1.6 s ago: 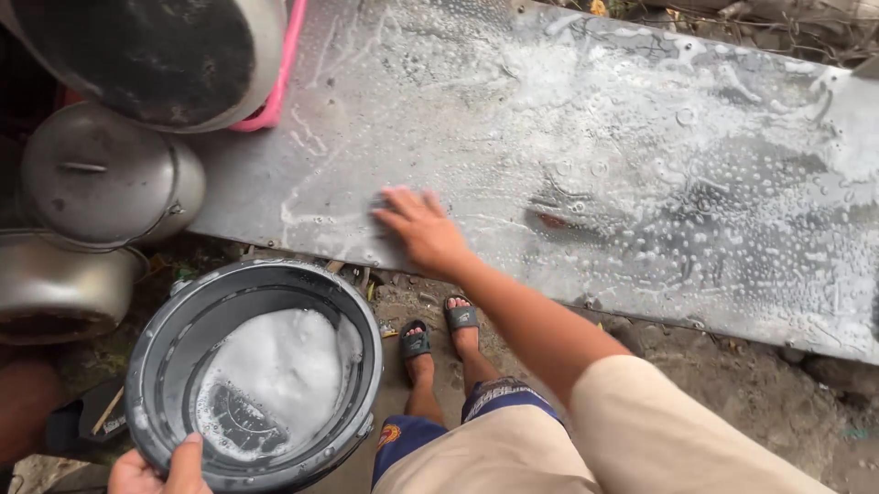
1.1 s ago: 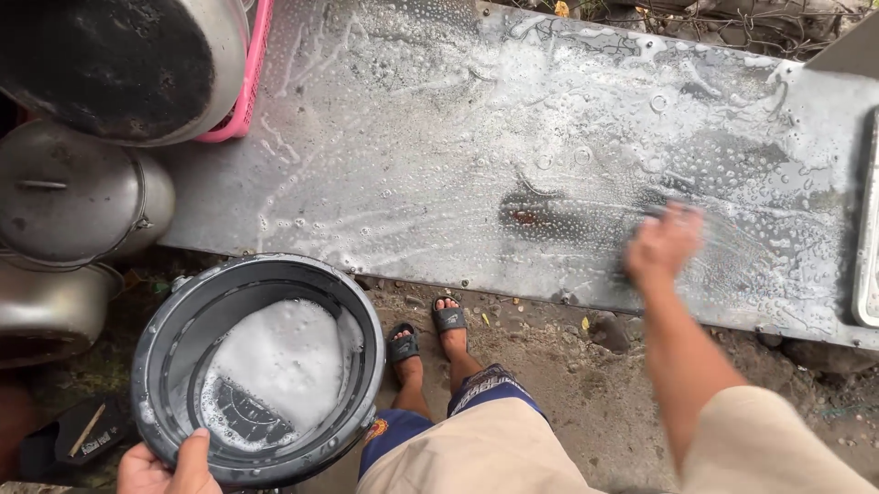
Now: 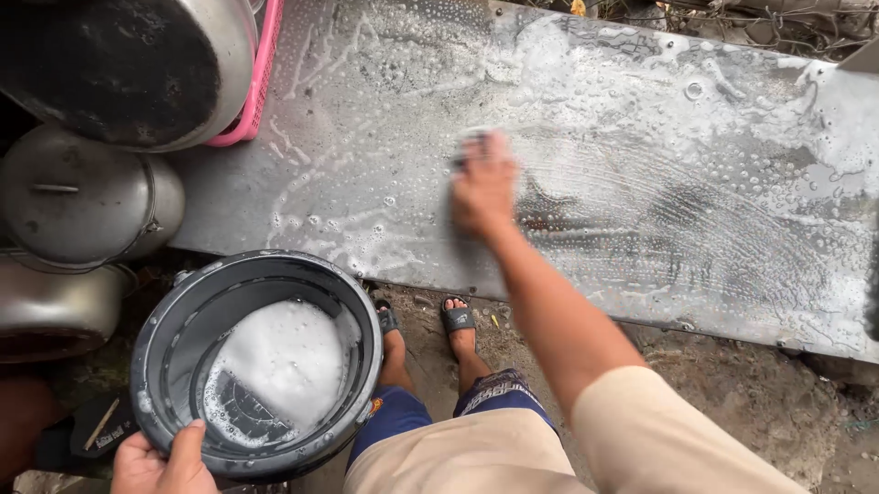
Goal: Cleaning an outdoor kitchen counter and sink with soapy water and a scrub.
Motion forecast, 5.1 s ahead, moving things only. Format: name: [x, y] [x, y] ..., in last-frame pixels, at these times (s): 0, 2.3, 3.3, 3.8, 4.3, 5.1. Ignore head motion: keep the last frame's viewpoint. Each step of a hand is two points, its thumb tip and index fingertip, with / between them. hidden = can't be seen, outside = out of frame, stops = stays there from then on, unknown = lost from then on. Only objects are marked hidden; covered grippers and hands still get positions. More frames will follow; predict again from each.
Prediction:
black plastic bucket: [255, 365] hidden hidden hidden [466, 146] [626, 210]
steel wool scrubber: [471, 155] [275, 69] [589, 141] [614, 182] [778, 237] [534, 194]
right hand: [466, 179]/[469, 153] [305, 91]/[275, 62] [590, 167]/[584, 140] [620, 208]/[611, 179] [775, 255]/[782, 229] [540, 216]/[523, 190]

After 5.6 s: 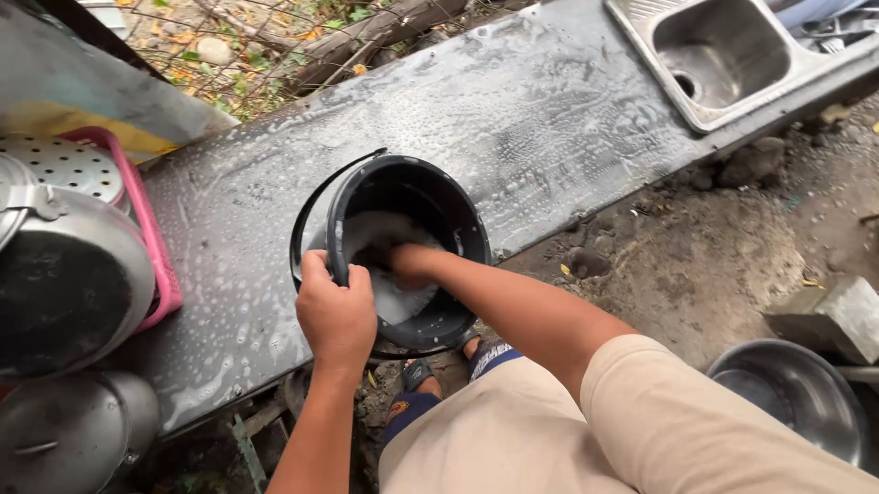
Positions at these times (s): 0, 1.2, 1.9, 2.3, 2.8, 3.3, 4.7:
black plastic bucket: [404, 254] [498, 156] [453, 188] [466, 176] [417, 169] stops
steel wool scrubber: [379, 258] [603, 149] [681, 82] [634, 68] [625, 45] [604, 52] [506, 48]
left hand: [352, 260]/[338, 260] [483, 172]/[472, 166] [430, 226]/[429, 206] [548, 213]/[553, 218] [495, 220]/[483, 226] [535, 145]/[505, 129] [538, 142]/[508, 125]
right hand: [406, 277]/[399, 273] [621, 157]/[595, 144] [680, 91]/[674, 75] [633, 74]/[624, 62] [626, 59]/[617, 47] [616, 63]/[592, 43] [518, 68]/[498, 49]

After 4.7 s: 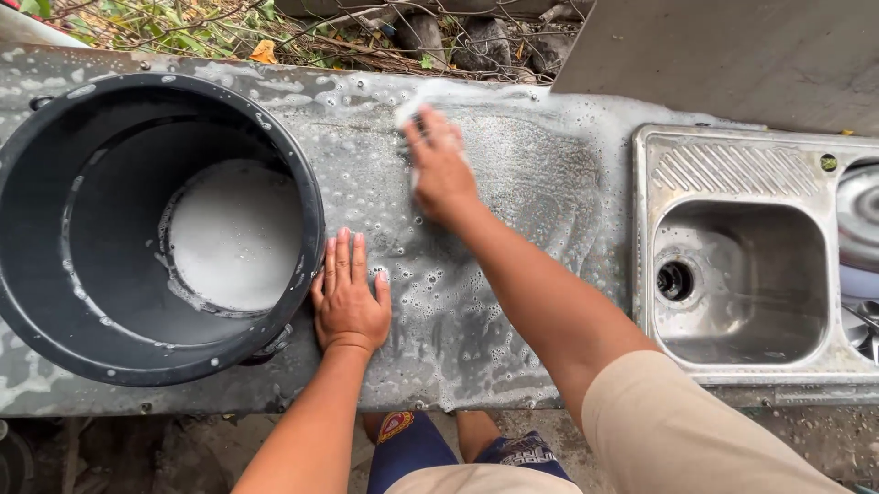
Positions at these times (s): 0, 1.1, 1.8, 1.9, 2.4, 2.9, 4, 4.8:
black plastic bucket: [162, 229] [162, 229] [319, 192] [385, 191] [549, 194] [576, 176] [599, 204] [599, 204]
steel wool scrubber: [418, 126] [540, 273] [702, 297] [732, 291] [680, 197] [529, 197] [626, 300] [637, 223]
left hand: [380, 275]/[354, 235] [405, 289]/[393, 254] [438, 273]/[431, 264] [489, 284]/[486, 273] [628, 286]/[637, 281] [610, 296]/[623, 278] [609, 265]/[619, 237] [634, 285]/[627, 237]
right hand: [421, 160]/[407, 122] [546, 293]/[522, 257] [694, 299]/[709, 274] [722, 283]/[735, 259] [683, 222]/[683, 185] [513, 177]/[492, 163] [636, 314]/[630, 289] [642, 242]/[639, 226]

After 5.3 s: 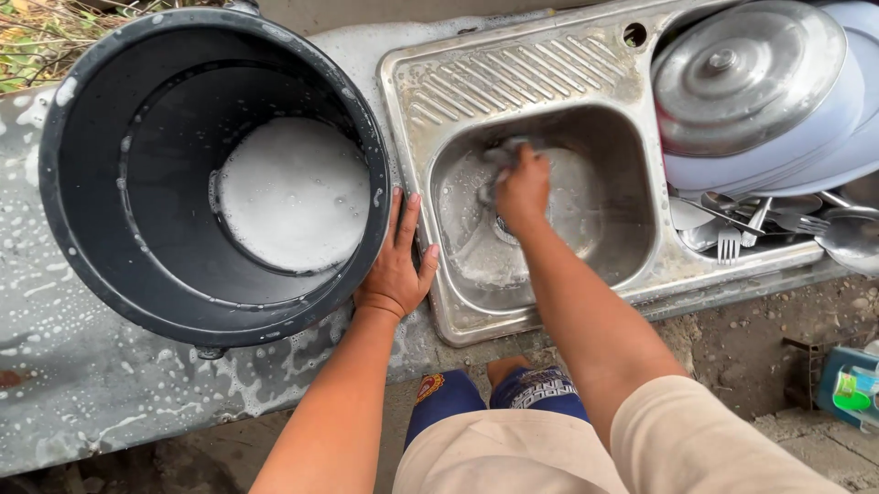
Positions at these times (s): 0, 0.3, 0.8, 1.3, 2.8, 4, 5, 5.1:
steel wool scrubber: [505, 162] [544, 156] [568, 175] [566, 200] [535, 255] [482, 209] [487, 207] [494, 253]
right hand: [508, 166]/[514, 148] [551, 165]/[557, 147] [576, 191]/[575, 171] [574, 212]/[576, 206] [541, 248]/[519, 240] [498, 203]/[493, 186] [491, 211]/[492, 196] [488, 250]/[483, 234]

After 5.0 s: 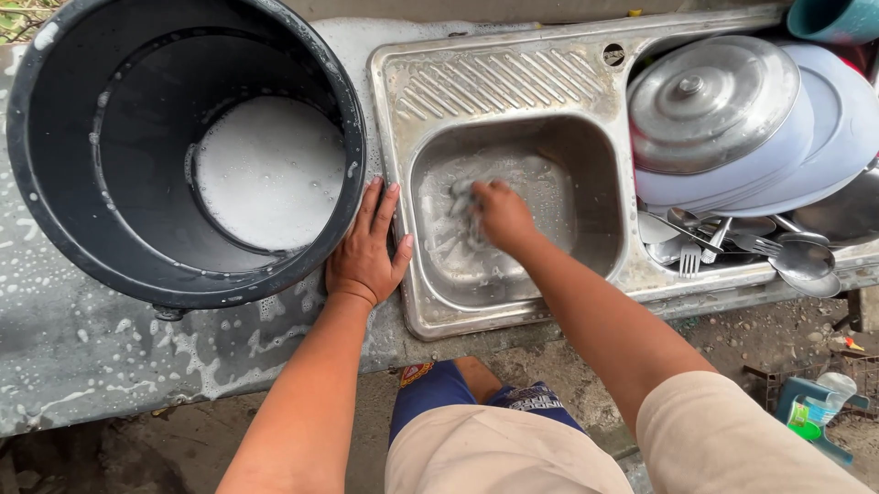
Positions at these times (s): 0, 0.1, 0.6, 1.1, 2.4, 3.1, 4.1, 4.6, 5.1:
steel wool scrubber: [470, 203] [473, 249] [497, 223] [481, 232] [504, 209] [542, 260] [554, 273] [579, 246] [355, 64]
left hand: [410, 239]/[394, 186] [410, 238]/[394, 184] [409, 236]/[390, 182] [415, 236]/[398, 182] [412, 238]/[393, 185] [412, 235]/[392, 184] [414, 235]/[398, 183] [415, 234]/[393, 181] [415, 224]/[399, 168]
right hand: [474, 207]/[476, 193] [467, 246]/[464, 230] [501, 231]/[504, 223] [480, 221]/[487, 219] [519, 214]/[507, 207] [547, 260]/[530, 261] [570, 270]/[548, 267] [587, 247]/[590, 244] [374, 81]/[346, 56]

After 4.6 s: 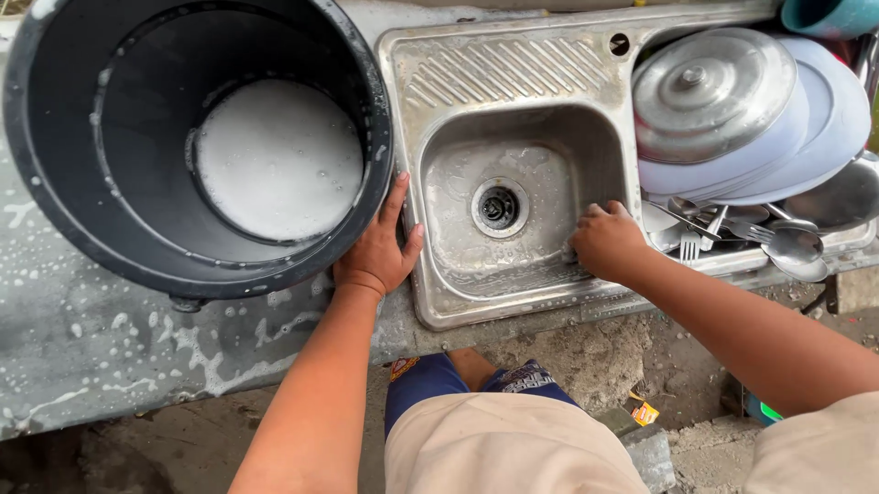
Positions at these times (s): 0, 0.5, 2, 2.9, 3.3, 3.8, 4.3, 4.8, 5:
steel wool scrubber: [577, 250] [401, 49] [609, 262] [505, 80] [528, 70] [438, 72] [603, 82] [514, 79] [627, 128]
left hand: [421, 229]/[403, 174] [423, 219]/[410, 161] [412, 215]/[400, 154] [412, 226]/[400, 168] [411, 225]/[400, 167] [412, 227]/[388, 167] [411, 224]/[379, 168] stops
right hand: [585, 251]/[588, 249] [418, 68]/[394, 40] [597, 260]/[594, 237] [504, 123]/[461, 100] [529, 113]/[498, 62] [457, 116]/[404, 94] [578, 125]/[580, 56] [504, 112]/[475, 63] [605, 155]/[611, 98]

